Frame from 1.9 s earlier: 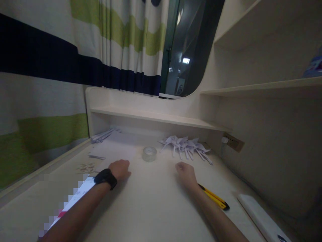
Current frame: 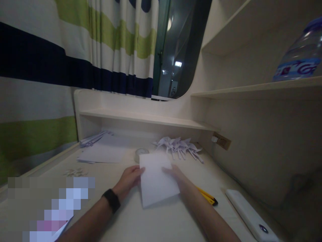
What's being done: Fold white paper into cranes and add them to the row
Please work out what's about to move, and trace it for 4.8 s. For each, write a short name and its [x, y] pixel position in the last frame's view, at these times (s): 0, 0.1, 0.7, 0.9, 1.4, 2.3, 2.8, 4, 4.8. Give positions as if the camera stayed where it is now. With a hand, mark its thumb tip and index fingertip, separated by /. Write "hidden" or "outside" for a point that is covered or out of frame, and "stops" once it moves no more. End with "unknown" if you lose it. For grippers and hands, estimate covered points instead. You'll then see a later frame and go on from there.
white paper sheet: [157, 178] [157, 177] [148, 161] [145, 164] [153, 177] [161, 182] [150, 182] [159, 200] [160, 200]
left hand: [147, 168]/[147, 171] [148, 168]/[146, 172] [153, 172]/[156, 167] [146, 166]/[150, 166] [144, 165]/[147, 163] [141, 175]/[143, 174] [142, 164]/[141, 171] [156, 185]/[159, 175] [155, 181]/[159, 176]
right hand: [163, 170]/[160, 168] [162, 171]/[160, 170] [149, 186]/[151, 166] [141, 194]/[145, 174] [162, 171]/[161, 172] [172, 184]/[165, 175] [165, 182]/[157, 174] [164, 169]/[168, 166] [163, 174]/[167, 164]

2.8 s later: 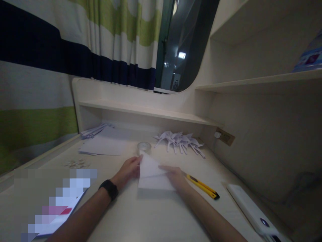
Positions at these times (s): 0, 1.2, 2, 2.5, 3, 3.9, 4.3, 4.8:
white paper sheet: [153, 175] [162, 193] [163, 193] [164, 193] [164, 200] [160, 203] stops
left hand: [145, 157]/[143, 164] [158, 178]/[161, 169] [157, 174]/[162, 169] [157, 174]/[161, 169] [162, 175]/[165, 172] [158, 177]/[164, 171] [159, 176]/[165, 171] [159, 176]/[165, 169]
right hand: [167, 176]/[159, 167] [167, 163]/[170, 160] [166, 168]/[170, 158] [175, 158]/[174, 162] [167, 164]/[168, 168] [165, 166]/[166, 168] [166, 164]/[166, 166] [169, 161]/[169, 163]

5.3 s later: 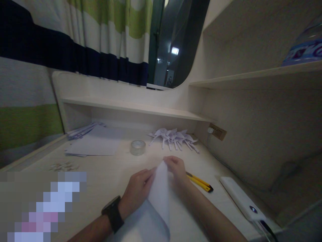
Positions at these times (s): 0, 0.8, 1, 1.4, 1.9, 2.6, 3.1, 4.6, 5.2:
right hand: [164, 158]/[164, 162] [164, 159]/[165, 162] [164, 160]/[165, 162] [165, 159]/[166, 161] [163, 159]/[164, 163] [165, 158]/[165, 161] [166, 158]/[166, 161] [165, 157]/[166, 162] [161, 161]/[161, 169]

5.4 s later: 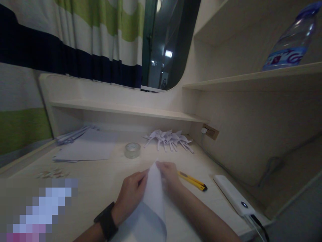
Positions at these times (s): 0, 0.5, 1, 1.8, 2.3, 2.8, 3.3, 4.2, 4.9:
white paper sheet: [151, 203] [149, 201] [148, 200] [150, 207] [142, 206] [142, 204] [140, 203] [134, 196] [133, 184]
left hand: [148, 175]/[154, 169] [144, 173]/[149, 167] [141, 170]/[147, 165] [142, 166]/[143, 173] [140, 162]/[138, 172] [138, 161]/[139, 168] [140, 164]/[140, 170] [138, 165]/[136, 171] [130, 159]/[129, 163]
right hand: [157, 162]/[157, 171] [152, 166]/[153, 176] [151, 168]/[151, 178] [145, 177]/[149, 186] [141, 180]/[149, 192] [142, 179]/[150, 191] [141, 182]/[148, 193] [141, 181]/[150, 191] [154, 177]/[156, 185]

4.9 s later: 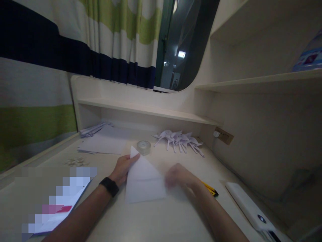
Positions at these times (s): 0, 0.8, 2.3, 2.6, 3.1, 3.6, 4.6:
white paper sheet: [143, 179] [159, 195] [173, 200] [174, 199] [167, 209] [166, 210] [165, 206]
left hand: [142, 156]/[141, 160] [148, 161]/[148, 164] [148, 191]/[145, 195] [141, 183]/[138, 187] [154, 188]/[153, 192] [153, 189]/[152, 193] [149, 188]/[147, 190]
right hand: [164, 176]/[165, 183] [161, 176]/[163, 179] [170, 184]/[169, 185] [173, 182]/[172, 182] [162, 190]/[161, 189] [166, 191]/[163, 189] [165, 190]/[165, 189]

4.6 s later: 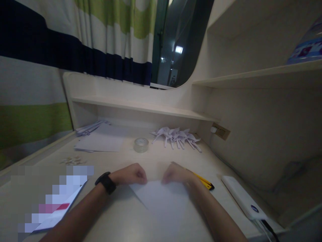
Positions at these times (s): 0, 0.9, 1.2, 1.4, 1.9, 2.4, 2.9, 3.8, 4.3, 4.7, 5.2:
white paper sheet: [163, 200] [164, 201] [165, 204] [164, 199] [162, 187] [172, 182] [164, 196] [156, 168] [157, 171] [158, 173] [160, 170]
left hand: [147, 183]/[146, 185] [153, 183]/[151, 186] [153, 185]/[151, 189] [150, 179]/[146, 185] [147, 173]/[144, 178] [145, 169]/[141, 176] [155, 178]/[153, 184] [146, 158]/[146, 160] [146, 165]/[145, 166] [144, 164]/[145, 165] [142, 157]/[144, 152]
right hand: [163, 185]/[163, 184] [164, 184]/[163, 183] [162, 185]/[160, 185] [167, 181]/[165, 182] [172, 166]/[169, 169] [177, 167]/[179, 169] [169, 172]/[169, 173] [163, 163]/[161, 164] [164, 168]/[161, 165] [164, 166]/[162, 164] [166, 165]/[164, 160]

